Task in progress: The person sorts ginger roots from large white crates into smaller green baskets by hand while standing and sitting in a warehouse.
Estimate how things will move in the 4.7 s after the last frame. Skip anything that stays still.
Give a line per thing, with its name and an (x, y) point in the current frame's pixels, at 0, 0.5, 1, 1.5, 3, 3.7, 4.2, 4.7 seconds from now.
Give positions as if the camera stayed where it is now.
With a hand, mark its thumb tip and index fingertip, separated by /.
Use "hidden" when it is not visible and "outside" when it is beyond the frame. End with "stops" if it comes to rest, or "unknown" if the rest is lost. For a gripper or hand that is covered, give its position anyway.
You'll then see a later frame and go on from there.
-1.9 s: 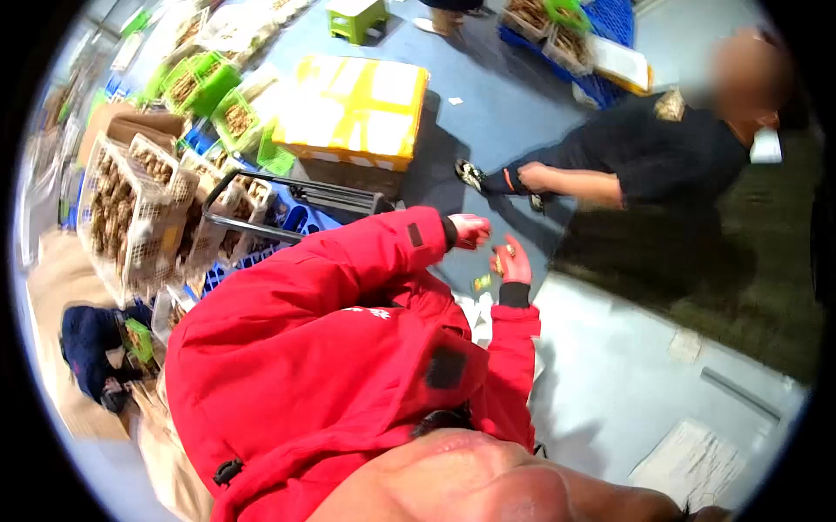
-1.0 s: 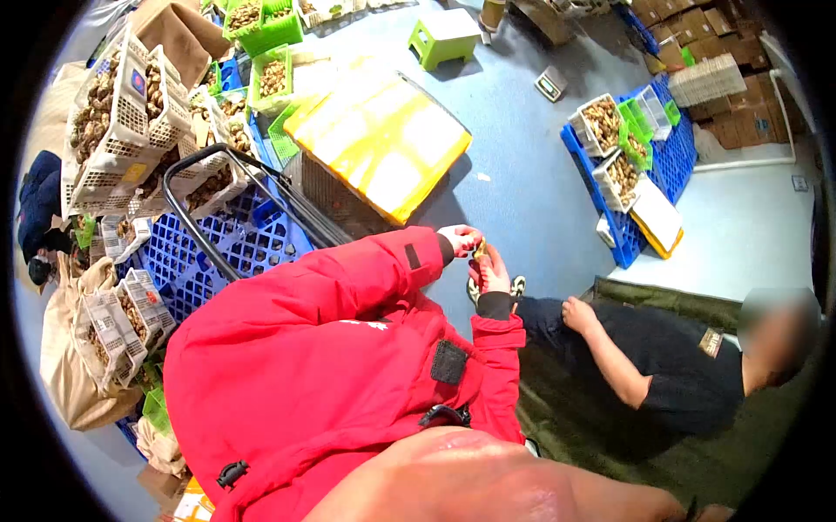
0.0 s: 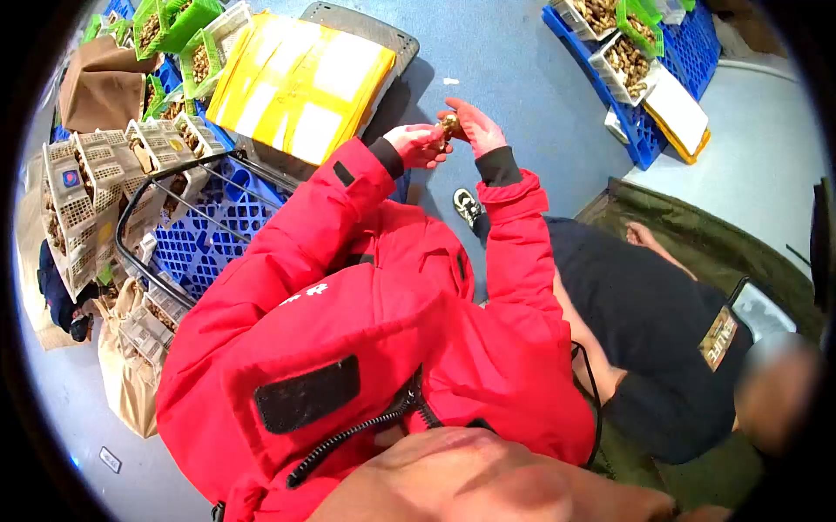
handful of ginger roots: (448, 125) outside hidden hidden hidden outside hidden hidden
left hand: (436, 127)/(448, 135) outside outside outside outside outside outside outside
right hand: (466, 113)/(450, 104) outside unknown

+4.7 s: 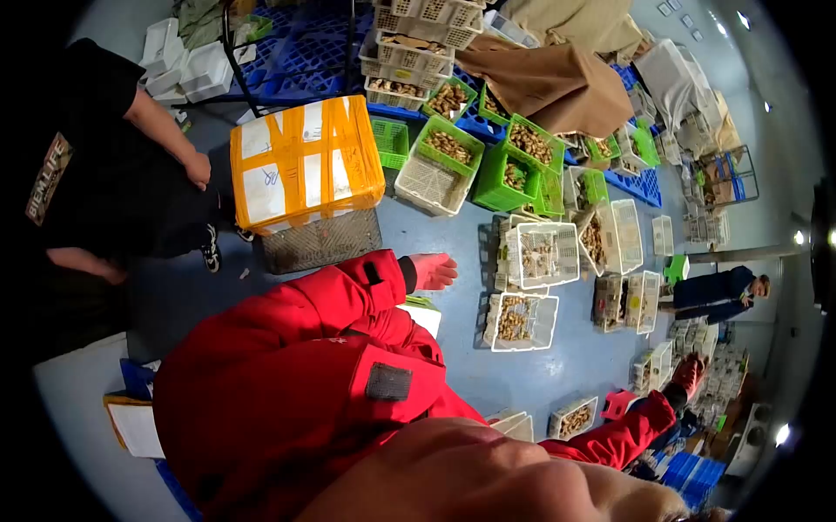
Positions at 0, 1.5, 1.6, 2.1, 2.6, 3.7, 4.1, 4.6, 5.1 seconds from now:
handful of ginger roots: (695, 365) (350, 192) (350, 194) (350, 196) (336, 194) (374, 175) (376, 178) (404, 181) (406, 190)
left hand: (444, 253)/(452, 262) (345, 203)/(361, 207) (342, 202)/(360, 217) (332, 201)/(354, 215) (328, 202)/(347, 218) (324, 214)/(341, 220) (326, 214)/(344, 219) (352, 206)/(367, 213) (356, 206)/(371, 213)
right hand: (697, 357)/(702, 351) (361, 186)/(349, 172) (370, 189)/(349, 170) (352, 194)/(347, 173) (337, 200)/(332, 173) (378, 180)/(375, 158) (382, 180)/(377, 163) (411, 184)/(407, 169) (409, 191)/(407, 178)

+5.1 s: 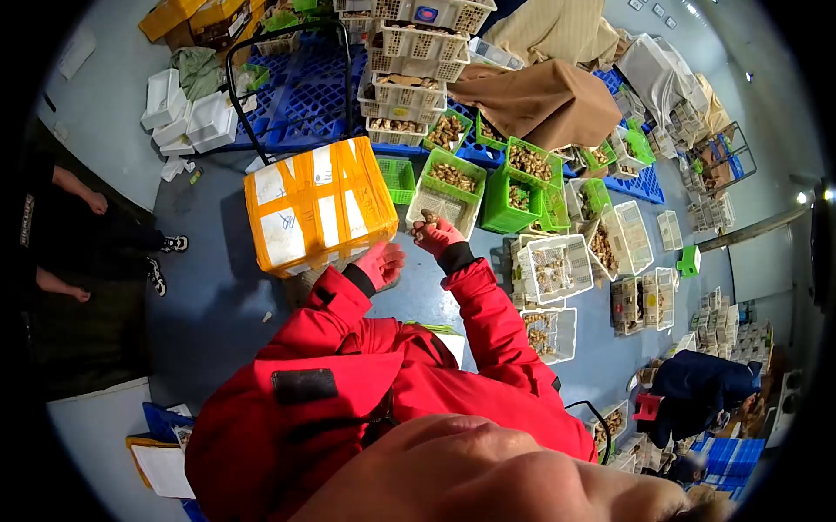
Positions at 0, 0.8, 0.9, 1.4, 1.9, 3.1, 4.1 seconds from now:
handful of ginger roots: (425, 223) (404, 231) (407, 223) (429, 225) (465, 244) (401, 189) (364, 177)
left hand: (380, 242)/(394, 248) (372, 245)/(386, 249) (370, 245)/(385, 250) (405, 238)/(424, 256) (444, 246)/(454, 263) (390, 203)/(401, 206) (356, 189)/(371, 188)
right hand: (427, 224)/(424, 212) (407, 232)/(402, 218) (410, 226)/(406, 212) (434, 233)/(425, 210) (466, 250)/(462, 225) (401, 194)/(397, 183) (363, 180)/(358, 169)

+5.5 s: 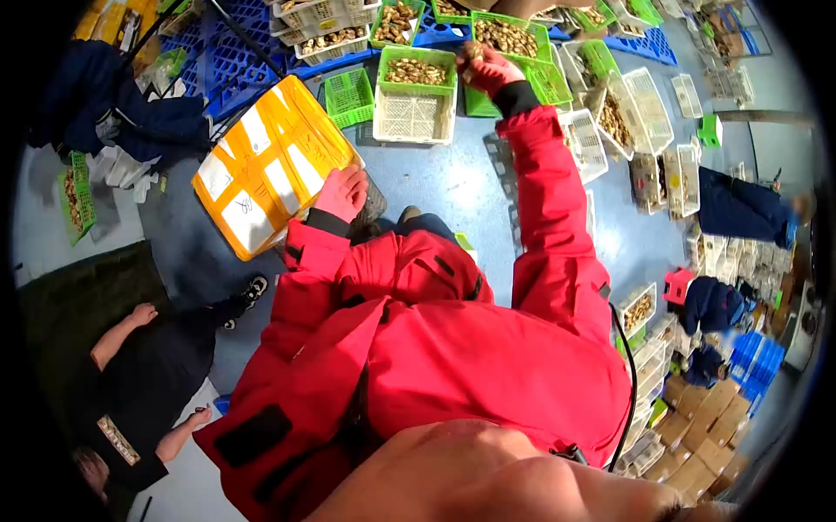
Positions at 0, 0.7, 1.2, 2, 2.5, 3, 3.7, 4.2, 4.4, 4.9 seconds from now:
handful of ginger roots: (466, 56) (455, 74) (469, 31) (477, 33) (487, 26) (496, 20) (494, 20) (443, 37) (459, 17) (475, 4)
brown cloth cover: (529, 5) (529, 5) (529, 5) outside outside outside outside stops
left hand: (335, 170)/(354, 168) (442, 59)/(457, 60) (459, 15)/(467, 21) (463, 22)/(472, 26) unknown
right hand: (484, 54)/(469, 41) (465, 55)/(452, 49) (576, 18)/(570, 19) outside unknown

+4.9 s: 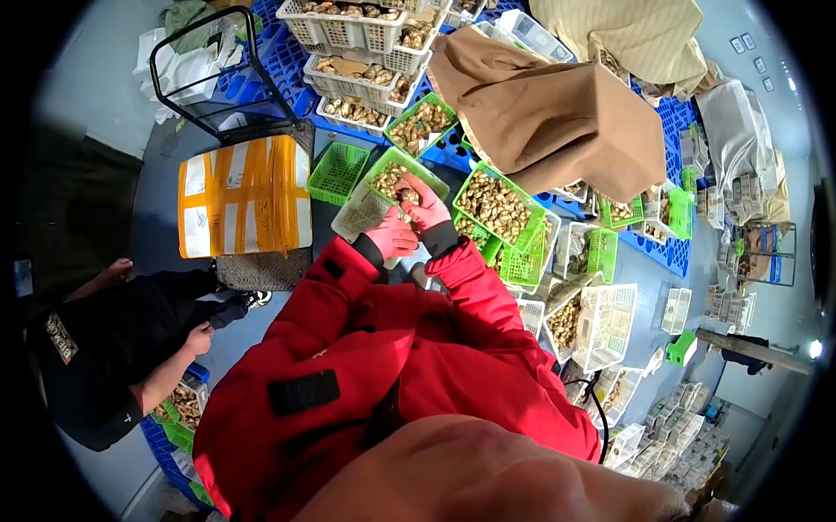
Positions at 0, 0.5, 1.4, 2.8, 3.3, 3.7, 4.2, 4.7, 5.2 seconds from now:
handful of ginger roots: (406, 201) (405, 200) (403, 203) (400, 232) hidden hidden hidden hidden hidden
left hand: (400, 207)/(397, 230) (396, 206)/(403, 224) (394, 209)/(395, 231) (359, 254)/(373, 257) (380, 242)/(377, 223) (322, 242)/(330, 233) (378, 215)/(402, 202) (462, 232)/(477, 229) (380, 292)/(393, 271)
right hand: (407, 206)/(408, 177) (411, 212)/(402, 182) (410, 210)/(398, 185) (409, 219)/(400, 218) (378, 216)/(359, 227) (342, 221)/(352, 223) (402, 199)/(380, 198) (495, 236)/(478, 227) (400, 271)/(375, 271)

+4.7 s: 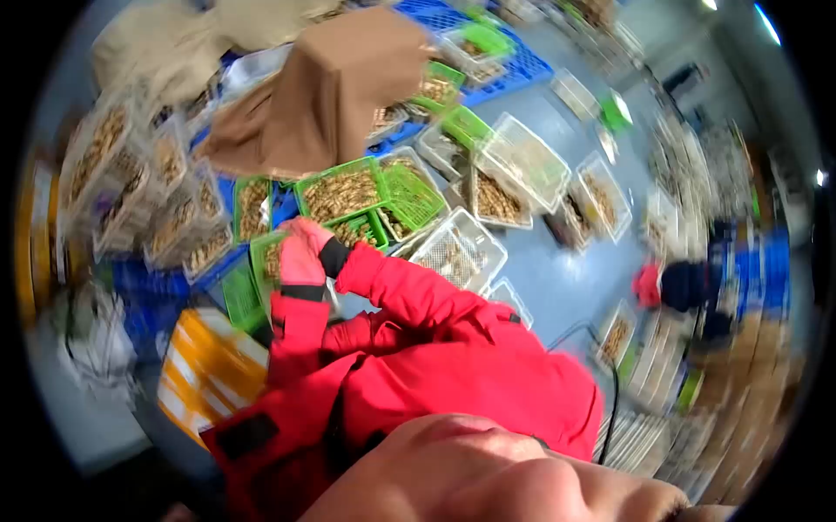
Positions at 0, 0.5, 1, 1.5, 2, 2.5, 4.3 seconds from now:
left hand: (290, 237)/(298, 224) (257, 332)/(254, 311) (223, 383)/(219, 356) (241, 396)/(243, 382) (256, 384)/(257, 372) (243, 372)/(247, 369) (215, 452)/(207, 441)
right hand: (301, 215)/(285, 223) (257, 306)/(247, 323) (218, 355)/(214, 369) (242, 374)/(242, 385) (251, 370)/(248, 380) (246, 357)/(243, 369) (155, 364)/(159, 370)

